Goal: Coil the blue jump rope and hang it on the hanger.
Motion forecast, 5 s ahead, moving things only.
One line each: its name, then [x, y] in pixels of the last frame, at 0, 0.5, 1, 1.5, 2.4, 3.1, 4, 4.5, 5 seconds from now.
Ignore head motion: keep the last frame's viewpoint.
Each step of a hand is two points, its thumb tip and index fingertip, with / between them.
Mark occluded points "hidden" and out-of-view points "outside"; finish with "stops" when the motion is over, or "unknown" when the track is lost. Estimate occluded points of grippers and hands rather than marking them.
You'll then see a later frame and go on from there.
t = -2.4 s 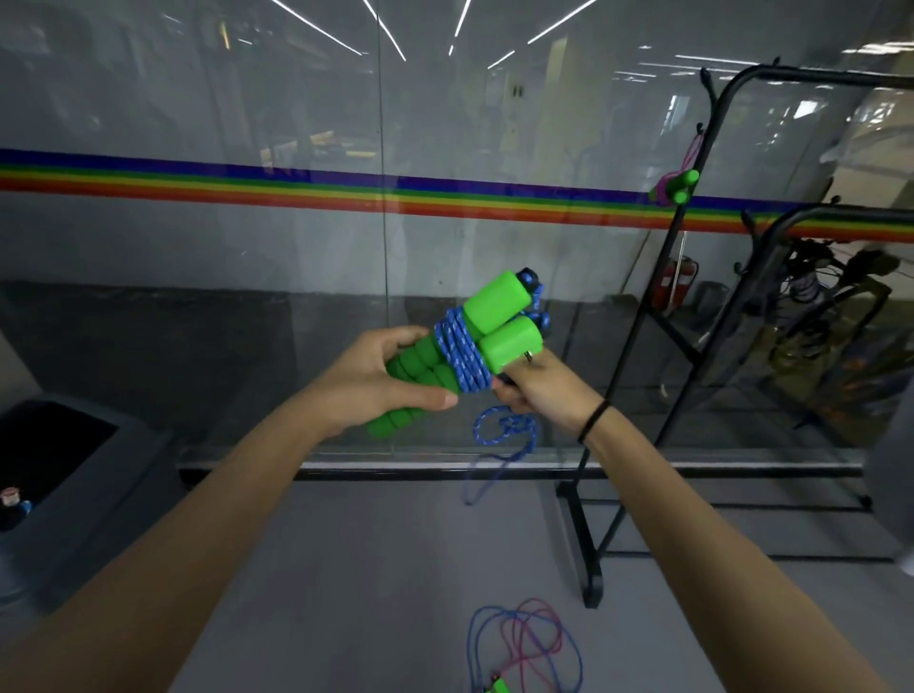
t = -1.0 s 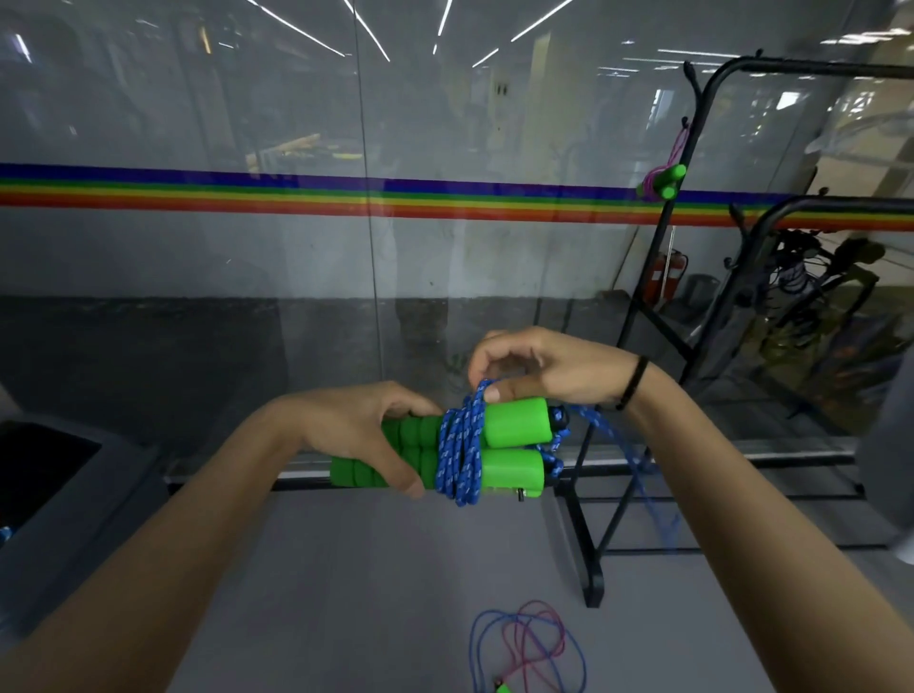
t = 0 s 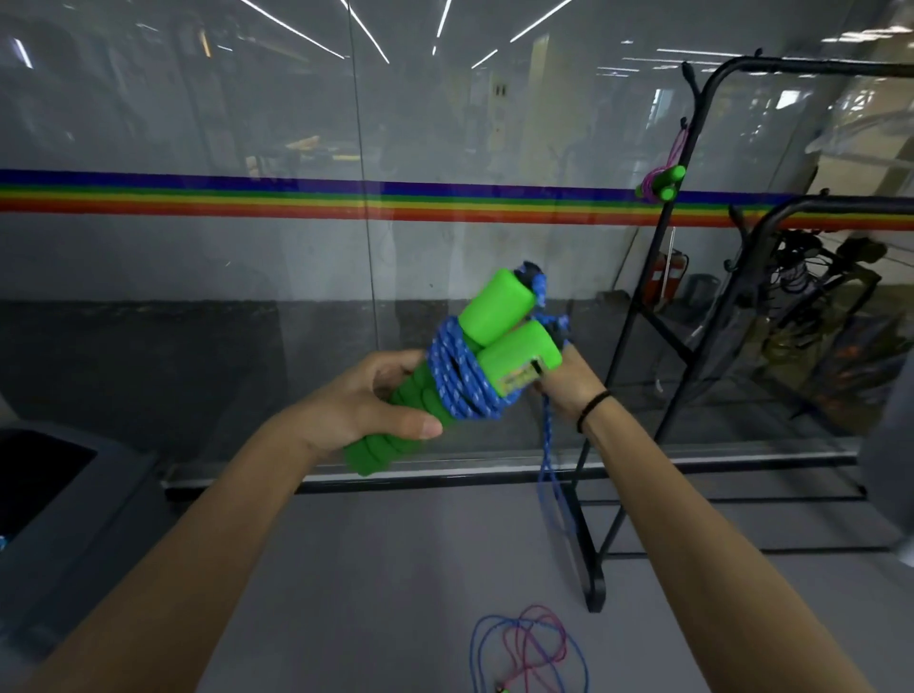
blue jump rope with green handles: [464, 372] [442, 354] [499, 483] [454, 354] [516, 492] [467, 340] [473, 363] stops
left hand: [448, 444]/[475, 390] [447, 399]/[433, 370] [456, 506]/[474, 459] [471, 402]/[463, 399] [481, 525]/[513, 479] [486, 364]/[507, 369] [500, 391]/[513, 399] [499, 409]/[507, 418] [496, 411]/[505, 415]
right hand: [494, 356]/[503, 366] [466, 408]/[483, 428] [484, 415]/[492, 417] [493, 376]/[493, 411] [500, 407]/[500, 415] [510, 349]/[511, 346] [496, 357]/[494, 352] [491, 385]/[506, 363] [489, 388]/[509, 374]

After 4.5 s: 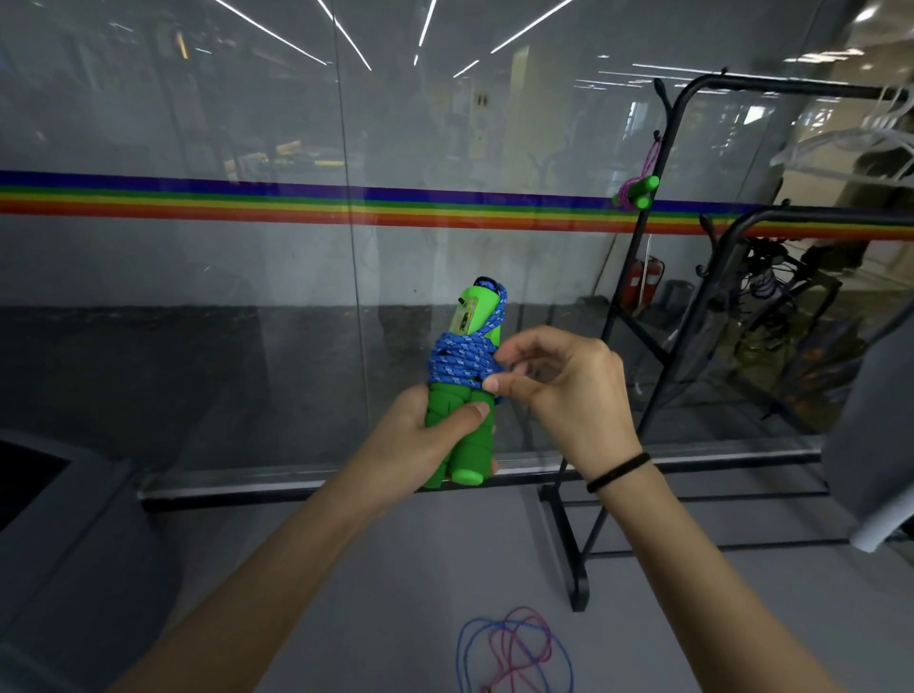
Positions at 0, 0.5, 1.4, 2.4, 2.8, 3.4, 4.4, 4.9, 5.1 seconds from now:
blue jump rope with green handles: [463, 366] [462, 367] [472, 391] [460, 390] [441, 387] [419, 393] [488, 366] [549, 287] [551, 260]
left hand: [486, 405]/[494, 414] [484, 407]/[491, 411] [489, 424]/[493, 438] [486, 444]/[476, 425] [444, 445]/[454, 436] [412, 439]/[433, 430] [509, 341]/[492, 307] [564, 253]/[560, 254] [559, 222]/[560, 223]
right hand: [479, 382]/[493, 361] [477, 385]/[496, 371] [498, 394]/[516, 394] [491, 381]/[499, 367] [511, 365]/[516, 356] [460, 360]/[460, 354] [475, 304]/[477, 298] [557, 224]/[560, 219] [557, 205]/[558, 200]

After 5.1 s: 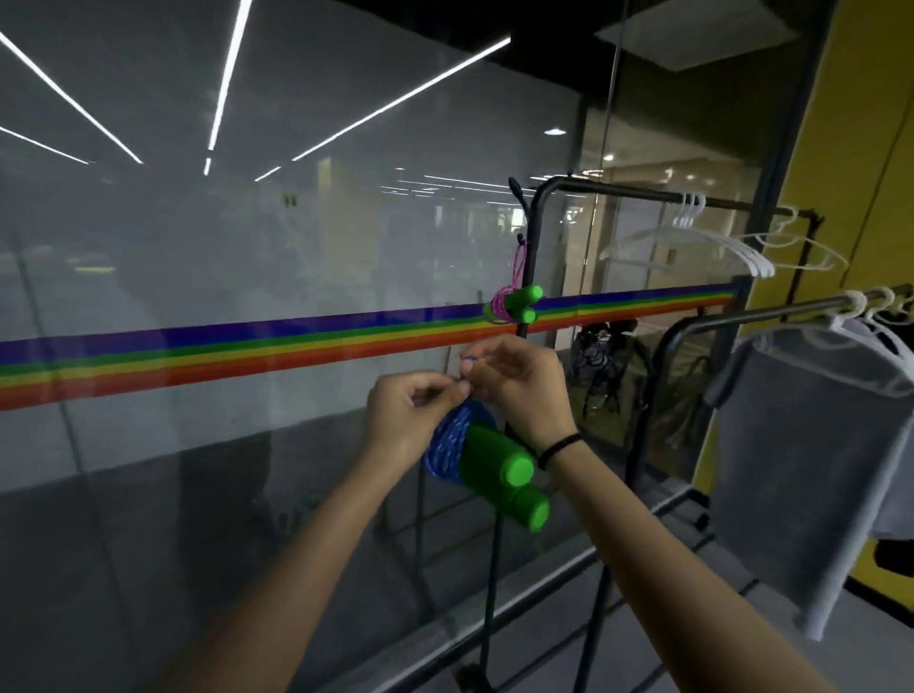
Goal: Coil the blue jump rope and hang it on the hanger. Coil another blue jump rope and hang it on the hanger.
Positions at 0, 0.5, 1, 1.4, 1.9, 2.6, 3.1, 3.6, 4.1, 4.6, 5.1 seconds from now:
blue jump rope with green handles: [464, 450] [450, 285] [510, 216] [511, 232] [500, 232] stops
left hand: [465, 386]/[466, 386] [455, 240]/[454, 238] [516, 178]/[517, 176] [517, 206]/[524, 205] [454, 209]/[462, 207] [385, 405]/[398, 409] outside unknown
right hand: [460, 362]/[464, 359] [463, 237]/[465, 232] [527, 175]/[525, 174] [536, 206]/[535, 206] [501, 225]/[494, 227] [501, 434]/[493, 437] outside unknown

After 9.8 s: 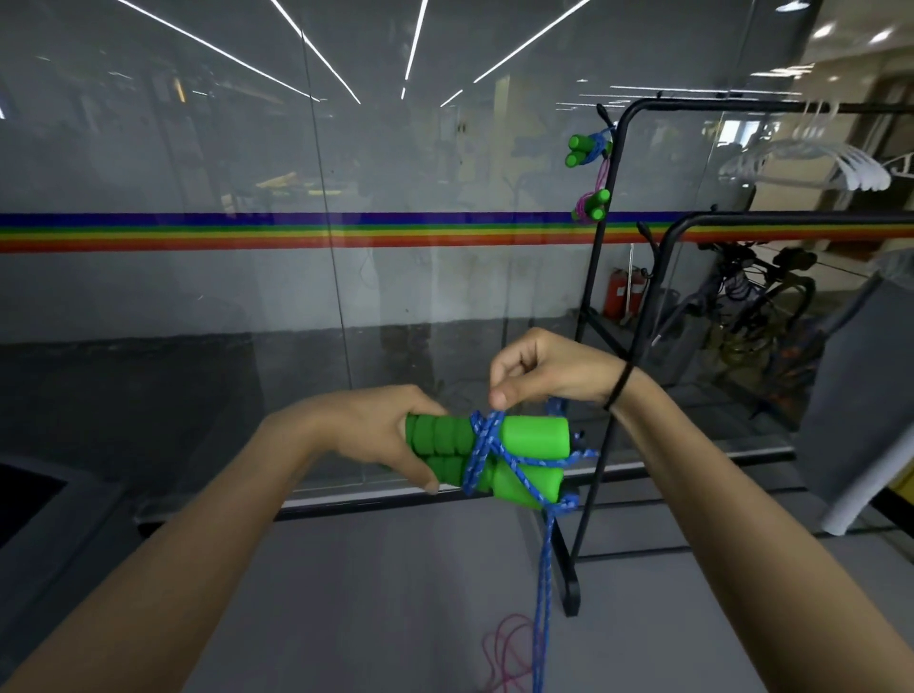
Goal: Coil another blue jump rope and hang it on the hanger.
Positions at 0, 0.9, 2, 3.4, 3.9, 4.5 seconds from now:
blue jump rope with green handles: [486, 454] [483, 427] [477, 392] [472, 396] [519, 482] [456, 380]
left hand: [439, 491]/[443, 466] [451, 451]/[448, 419] [459, 433]/[447, 401] [452, 426]/[441, 392] [481, 529]/[499, 494] [460, 418]/[421, 396]
right hand: [485, 404]/[495, 407] [499, 435]/[508, 430] [491, 424]/[516, 429] [484, 424]/[506, 453] [505, 433]/[510, 427] [499, 430]/[509, 457]

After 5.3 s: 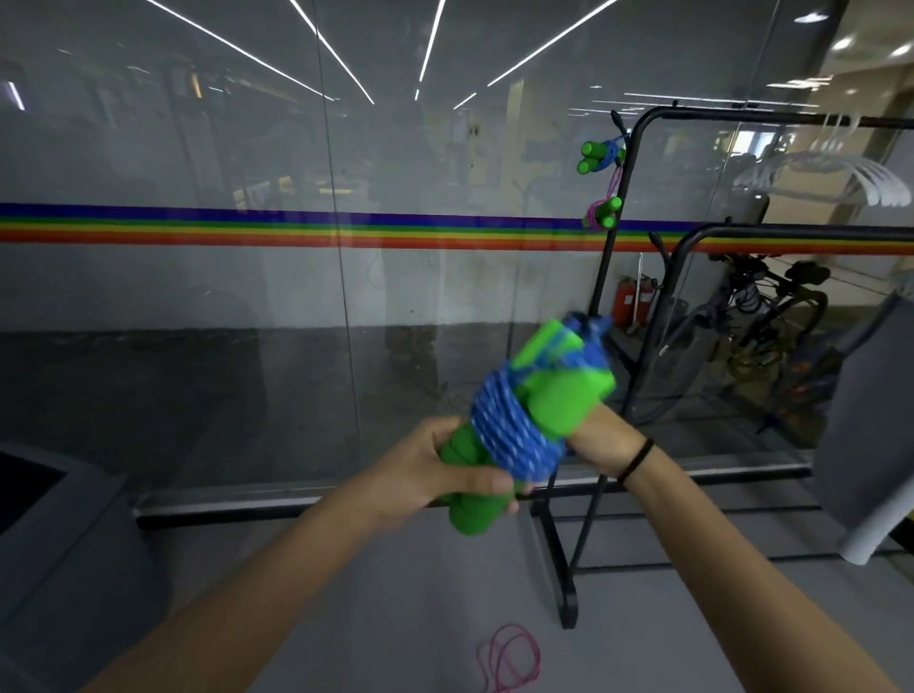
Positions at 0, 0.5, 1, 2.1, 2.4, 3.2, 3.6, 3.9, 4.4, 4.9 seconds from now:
blue jump rope with green handles: [517, 423] [479, 386] [476, 368] [467, 378] [464, 383] [466, 388] [463, 400] [470, 404] [474, 419] [466, 427]
left hand: [515, 505]/[528, 468] [501, 414]/[497, 421] [504, 409]/[471, 385] [496, 423]/[472, 397] [506, 435]/[463, 398] [495, 445]/[449, 401] [483, 451]/[443, 413] [485, 452]/[447, 418] [497, 469]/[463, 441] [499, 474]/[457, 448]
right hand: [526, 446]/[536, 450] [501, 414]/[518, 437] [515, 404]/[506, 400] [514, 400]/[534, 383] [498, 408]/[488, 394] [487, 419]/[503, 407] [492, 415]/[510, 414] [499, 414]/[502, 407] [498, 412]/[507, 409] [498, 449]/[494, 432]

